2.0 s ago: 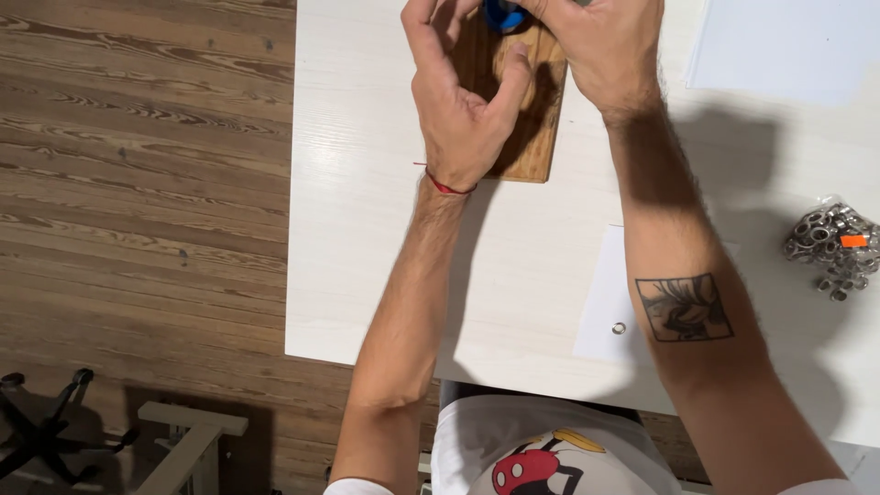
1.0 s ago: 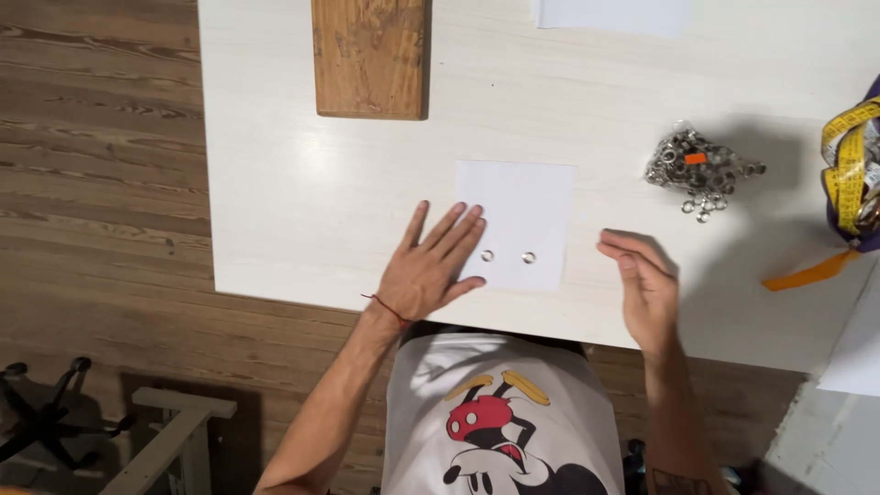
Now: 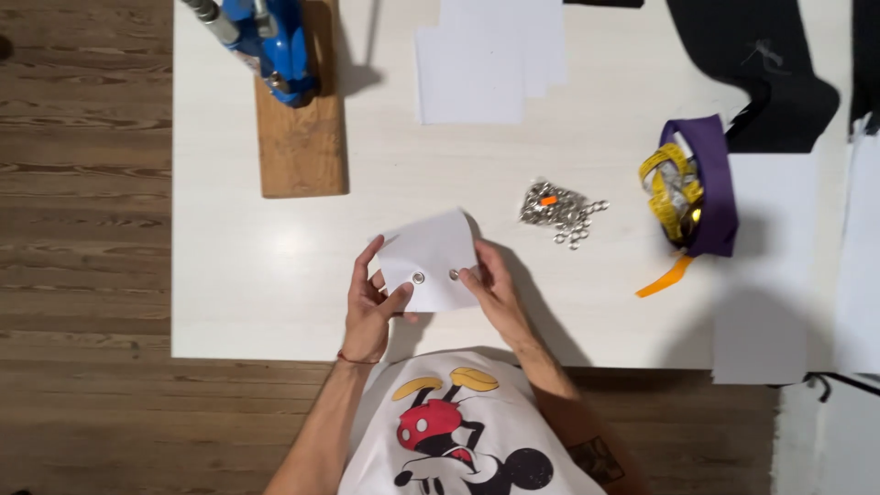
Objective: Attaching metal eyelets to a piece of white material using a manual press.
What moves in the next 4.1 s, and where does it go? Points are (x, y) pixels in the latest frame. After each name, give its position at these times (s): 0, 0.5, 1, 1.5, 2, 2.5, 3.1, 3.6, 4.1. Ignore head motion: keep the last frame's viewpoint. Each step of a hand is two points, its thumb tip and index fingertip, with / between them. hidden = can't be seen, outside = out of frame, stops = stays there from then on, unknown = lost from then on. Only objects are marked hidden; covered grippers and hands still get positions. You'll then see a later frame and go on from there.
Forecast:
white fabric square with two eyelets: (429, 261) (605, 87) (604, 80) (606, 84) (606, 84) (606, 84) (606, 84) (606, 84) hidden
white fabric square: (470, 76) (470, 76) (464, 78) (427, 121) (276, 140) (270, 111) (291, 122) (294, 113) (295, 111)
blue manual lever press: (272, 41) (272, 41) (272, 41) (272, 41) (272, 41) (272, 41) (272, 41) (264, 17) hidden
left hand: (413, 286)/(381, 237) (473, 118)/(462, 79) (439, 66)/(411, 46) (373, 111)/(371, 125) (233, 137)/(214, 127) (227, 112)/(187, 76) (280, 81)/(270, 66) (291, 83)/(284, 74) (292, 85)/(284, 72)
right hand: (460, 264)/(480, 244) (629, 104)/(674, 43) (624, 96)/(654, 56) (487, 103)/(499, 68) (309, 84)/(319, 83) (290, 65)/(305, 63) (296, 74)/(296, 66) outside unknown

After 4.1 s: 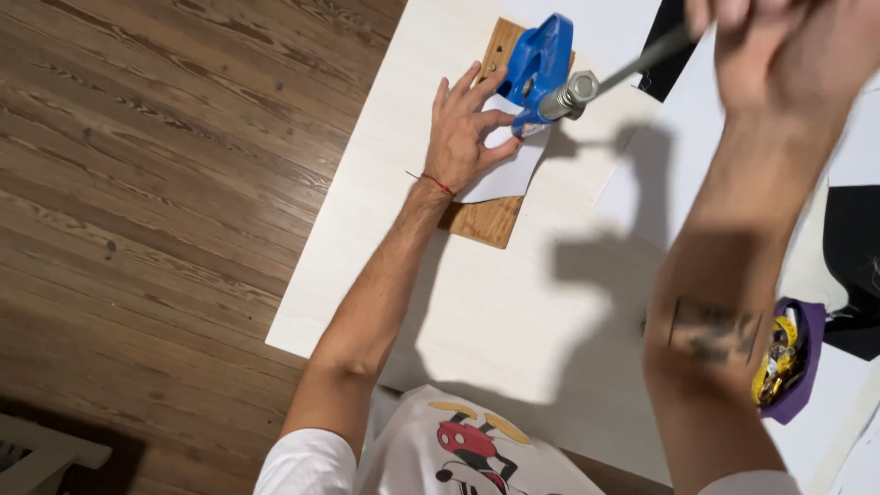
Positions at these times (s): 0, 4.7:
white fabric square: (503, 159) (483, 154)
left hand: (521, 139)/(518, 123) (476, 172)/(440, 141)

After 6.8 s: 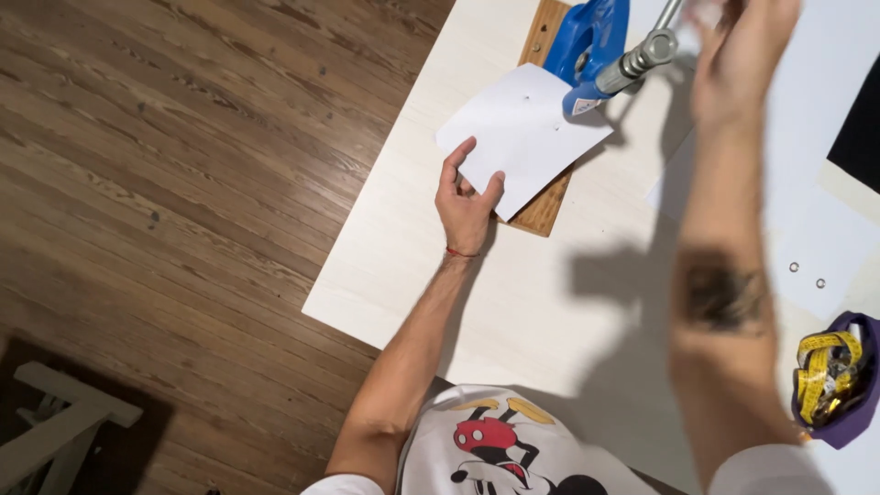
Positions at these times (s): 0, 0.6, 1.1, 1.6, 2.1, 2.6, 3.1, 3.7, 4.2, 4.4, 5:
white fabric square: (523, 135) (545, 214) (613, 362) (645, 413) (670, 421) (624, 344) (553, 314) (570, 322) (568, 339) (593, 367) (615, 391)
small metal eyelet: hidden hidden hidden hidden hidden hidden (703, 374) (618, 366) (549, 360) (589, 394) (603, 411)
left hand: (495, 179)/(466, 147) (486, 234)/(443, 163) (581, 376)/(584, 353) (606, 417)/(617, 394) (625, 447)/(642, 407) (588, 367)/(588, 347) (516, 328)/(507, 289) (533, 346)/(526, 328) (540, 364)/(529, 352) (553, 374)/(543, 363) (599, 410)/(594, 398)

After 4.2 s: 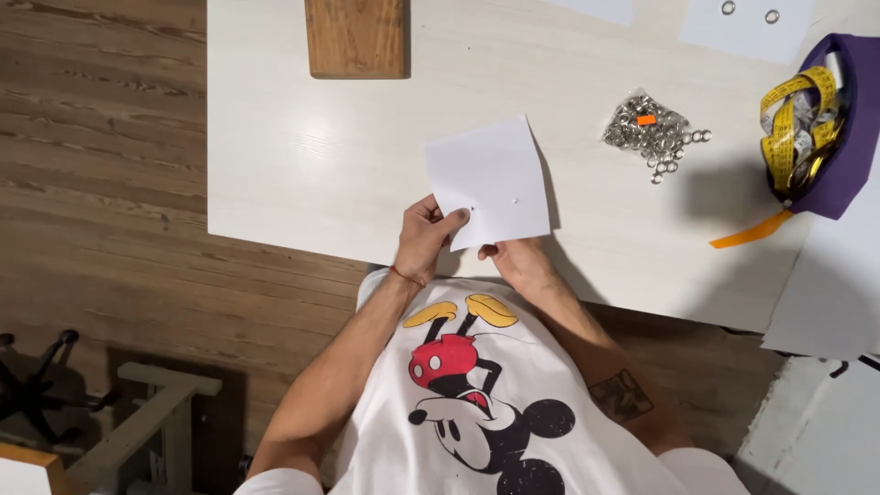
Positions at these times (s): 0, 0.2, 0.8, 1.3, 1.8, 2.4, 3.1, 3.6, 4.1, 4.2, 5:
white fabric square: (490, 183) (496, 193) (509, 205) (528, 213) (527, 236) (495, 230) (482, 252) (500, 286) (514, 291) (518, 288) (533, 285)
small metal eyelet: (473, 209) (474, 213) (502, 229) (497, 230) (496, 228) (494, 227) (500, 253) (506, 277) (523, 283) (527, 279) (535, 276)
left hand: (467, 217)/(458, 211) (473, 219)/(464, 213) (495, 229)/(490, 219) (485, 230)/(484, 226) (491, 226)/(486, 227) (484, 246)/(472, 239) (472, 253)/(491, 242) (508, 283)/(488, 253) (517, 285)/(493, 268) (519, 280)/(496, 265) (526, 275)/(515, 244)
right hand: (485, 230)/(488, 220) (492, 244)/(492, 216) (514, 224)/(520, 207) (514, 251)/(514, 223) (508, 260)/(511, 230) (521, 242)/(534, 236) (506, 274)/(493, 249) (505, 280)/(509, 255) (530, 272)/(537, 243) (533, 280)/(547, 248) (536, 279)/(557, 252)

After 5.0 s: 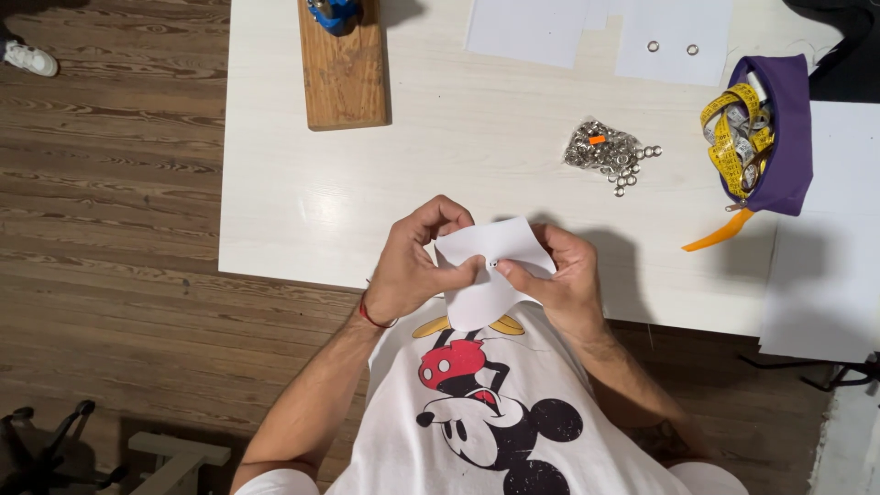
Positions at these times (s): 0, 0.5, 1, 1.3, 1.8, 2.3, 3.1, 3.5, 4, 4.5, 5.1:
small metal eyelet: (494, 263) (496, 272) (494, 260) (499, 260) (509, 242) (499, 242) (500, 257) (508, 260) (502, 254) (499, 258) (490, 243)
left hand: (484, 261)/(471, 234) (483, 270)/(467, 230) (479, 255)/(456, 215) (486, 256)/(460, 210) (492, 244)/(461, 195) (485, 248)/(461, 192) (483, 261)/(479, 199) (489, 267)/(488, 205) (491, 259)/(479, 246) (489, 252)/(469, 254) (482, 239)/(452, 202)
right hand: (495, 266)/(513, 242) (503, 272)/(512, 265) (500, 258)/(506, 250) (502, 268)/(514, 251) (504, 247)/(510, 225) (511, 243)/(519, 230) (507, 252)/(525, 254) (507, 243)/(519, 246) (509, 243)/(516, 258) (506, 246)/(514, 251) (502, 247)/(517, 214)

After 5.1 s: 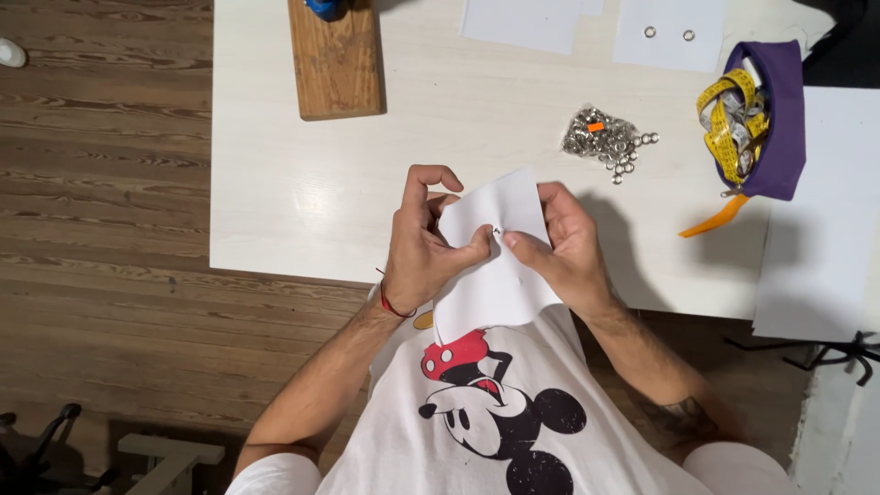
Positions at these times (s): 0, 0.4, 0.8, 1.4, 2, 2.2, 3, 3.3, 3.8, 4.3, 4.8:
white fabric square: (495, 257) (502, 266) (503, 271) (499, 264) (496, 259) (493, 258) (505, 249) (494, 243) (488, 248) (499, 263) (505, 273)
left hand: (489, 228)/(458, 191) (498, 237)/(505, 232) (494, 252)/(502, 235) (497, 242)/(500, 217) (492, 240)/(495, 214) (492, 241)/(495, 213) (492, 243)/(474, 189) (482, 239)/(464, 184) (484, 234)/(465, 174) (491, 238)/(463, 184) (492, 241)/(462, 195)
right hand: (508, 237)/(521, 203) (510, 242)/(532, 190) (509, 245)/(523, 199) (504, 247)/(510, 228) (513, 234)/(517, 228) (517, 226)/(523, 230) (517, 219)/(538, 235) (505, 207)/(517, 228) (504, 215)/(522, 230) (509, 231)/(527, 237) (514, 231)/(531, 236)

